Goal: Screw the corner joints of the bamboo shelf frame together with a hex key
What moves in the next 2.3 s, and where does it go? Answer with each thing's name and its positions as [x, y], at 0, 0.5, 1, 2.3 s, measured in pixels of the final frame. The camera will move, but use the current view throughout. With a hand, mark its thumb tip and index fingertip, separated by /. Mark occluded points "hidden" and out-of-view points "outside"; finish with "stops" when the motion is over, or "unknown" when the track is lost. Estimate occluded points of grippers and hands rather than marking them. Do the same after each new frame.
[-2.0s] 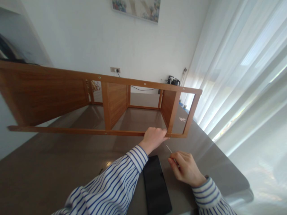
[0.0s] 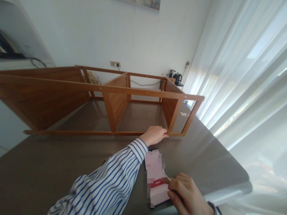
silver hex key: [168, 177] [168, 176] [173, 167] [170, 150]
left hand: [169, 136]/[163, 137] [167, 138]/[162, 138] [160, 135]/[157, 134] [134, 140]/[136, 135]
right hand: [172, 193]/[169, 195] [172, 193]/[169, 193] [174, 185]/[168, 180] [172, 160]/[168, 155]

